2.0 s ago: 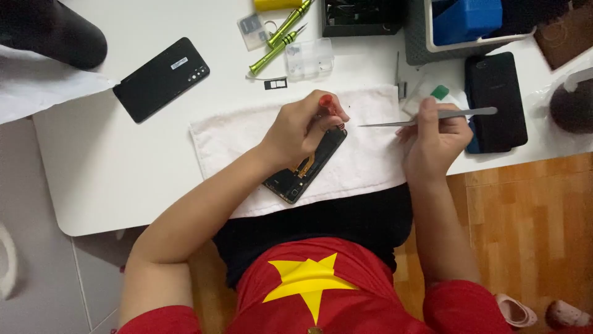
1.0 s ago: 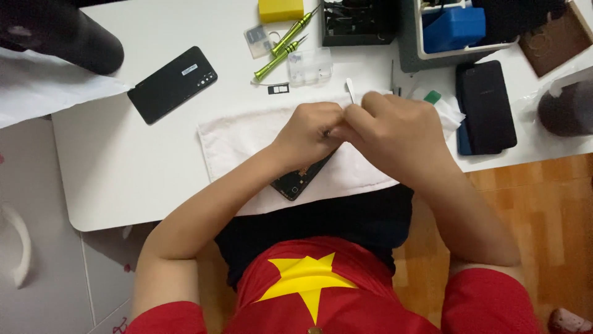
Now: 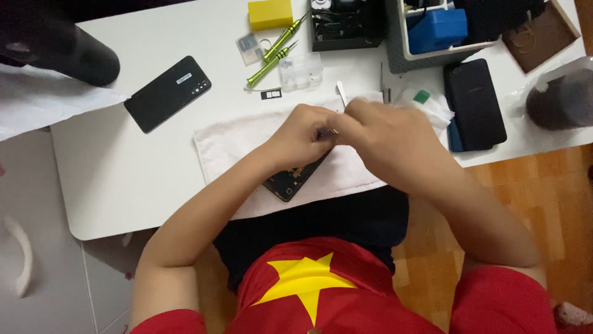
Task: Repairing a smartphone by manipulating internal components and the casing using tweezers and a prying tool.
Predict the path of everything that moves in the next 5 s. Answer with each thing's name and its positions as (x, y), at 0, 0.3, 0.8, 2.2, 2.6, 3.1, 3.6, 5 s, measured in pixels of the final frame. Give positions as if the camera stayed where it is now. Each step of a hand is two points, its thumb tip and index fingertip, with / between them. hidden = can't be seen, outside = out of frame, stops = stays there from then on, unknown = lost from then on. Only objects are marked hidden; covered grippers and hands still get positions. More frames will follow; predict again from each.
red precision screwdriver: (326, 134) hidden hidden (271, 125) hidden hidden hidden hidden
long metal tweezers: (342, 95) (342, 95) (342, 95) (373, 117) (376, 72) (368, 77) (361, 75) (357, 75)
left hand: (342, 137)/(348, 137) (352, 135)/(348, 130) (350, 125)/(344, 136) (262, 137)/(265, 125) (298, 105)/(301, 85) stops
right hand: (347, 124)/(353, 133) (361, 113)/(373, 136) (334, 119)/(355, 122) (368, 110)/(367, 107) (356, 67)/(363, 73) (350, 69)/(345, 79) (337, 70)/(341, 77) (336, 71)/(337, 78)

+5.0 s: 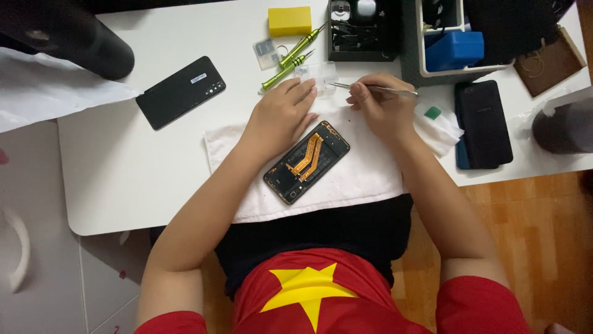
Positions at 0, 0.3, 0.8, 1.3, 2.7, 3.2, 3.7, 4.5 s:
long metal tweezers: (374, 88) (375, 87) (375, 88) (376, 87) (398, 160) (397, 163) (400, 163) (403, 161)
left hand: (315, 114)/(315, 92) (316, 113)/(315, 91) (315, 114)/(315, 92) (314, 114)/(315, 92) (319, 131)/(329, 127) (323, 156)/(338, 151) (325, 160)/(341, 154) (326, 162)/(341, 156)
right hand: (353, 82)/(353, 89) (353, 81)/(352, 88) (355, 81)/(354, 88) (357, 82)/(357, 89) (381, 156)/(377, 160) (378, 161)/(376, 165) stops

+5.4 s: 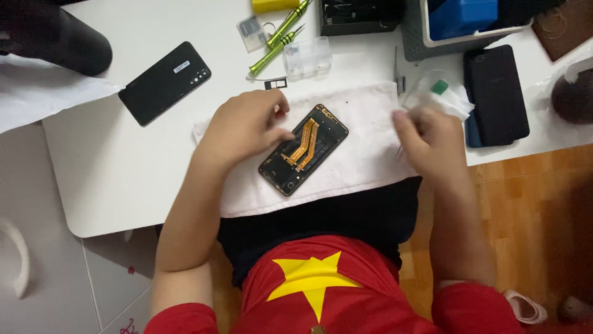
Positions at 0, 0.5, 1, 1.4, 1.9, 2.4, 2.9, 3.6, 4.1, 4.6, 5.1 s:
red precision screwdriver: (280, 120) (300, 111) (384, 110) (376, 115) (376, 115) (376, 115) (374, 122) (342, 132) hidden hidden hidden
long metal tweezers: (375, 121) (360, 101) stops
left hand: (285, 135)/(283, 112) (310, 118)/(307, 98) (333, 135)/(330, 115) (330, 135)/(339, 123) (330, 135)/(338, 123) (330, 135)/(338, 123) (329, 133)/(339, 120) (348, 139)/(353, 136) (351, 140)/(350, 145) (358, 147)/(353, 135) (349, 136)/(335, 134)
right hand: (396, 111)/(403, 131) (356, 115)/(347, 99) (402, 94)/(381, 104) (386, 104)/(371, 115) (384, 104)/(369, 115) (384, 103)/(367, 115) (376, 117)/(366, 125) (355, 129)/(356, 136) (356, 126)/(364, 144) (363, 112)/(372, 134) (374, 118)/(374, 135)

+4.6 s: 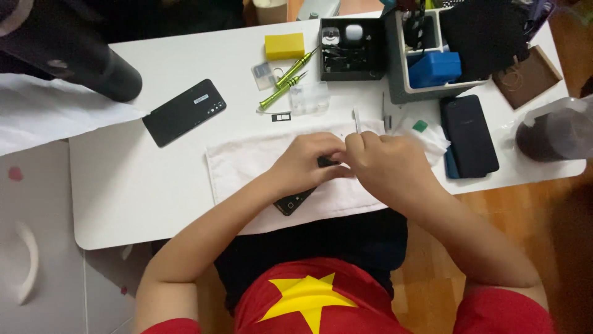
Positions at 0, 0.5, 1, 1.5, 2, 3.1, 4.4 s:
long metal tweezers: (357, 122) (357, 122) (357, 122) (357, 122) hidden (376, 101) (372, 97)
left hand: (353, 172)/(349, 162) (345, 163)/(333, 161) (352, 165)/(340, 172) (344, 160)/(325, 168) (341, 157)/(345, 161) (310, 133)/(314, 110) (311, 132)/(313, 111)
right hand: (357, 142)/(365, 161) (366, 148)/(366, 163) (364, 158)/(356, 164) (350, 164)/(344, 161) (347, 149)/(349, 127) (364, 96)/(362, 98) (365, 89)/(361, 94)

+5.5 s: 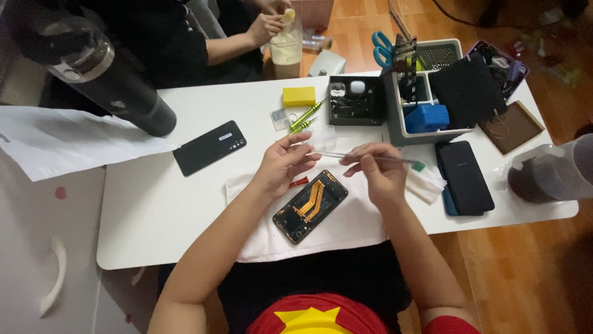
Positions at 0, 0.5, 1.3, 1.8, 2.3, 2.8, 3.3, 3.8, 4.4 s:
long metal tweezers: (365, 158) (360, 167) (355, 171) (355, 171) (359, 170) (362, 171) (371, 182) stops
left hand: (309, 147)/(309, 136) (300, 142)/(301, 136) (301, 142)/(302, 139) (302, 144)/(304, 141) (306, 146)/(308, 142) (308, 146)/(309, 143) (313, 163)/(318, 155) (304, 179)/(306, 172) (288, 186)/(289, 182)
right hand: (363, 153)/(357, 153) (347, 165)/(339, 159) (344, 169)/(337, 162) (346, 168)/(338, 163) (347, 168)/(342, 164) (350, 169)/(345, 166) (359, 181)/(355, 179) stops

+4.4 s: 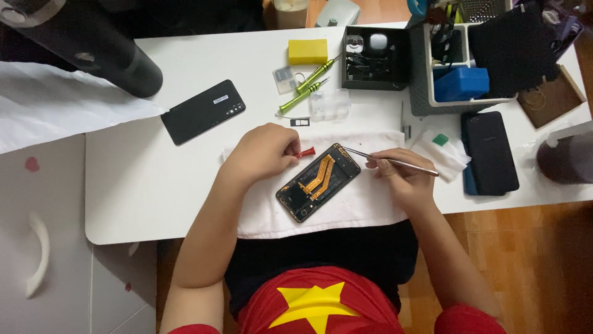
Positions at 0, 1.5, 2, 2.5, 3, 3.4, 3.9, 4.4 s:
red precision screwdriver: (302, 153) (320, 120) stops
left hand: (293, 160)/(294, 155) (321, 114)/(320, 114) (320, 114)/(319, 112) (322, 115)/(320, 113) (323, 116)/(321, 114) stops

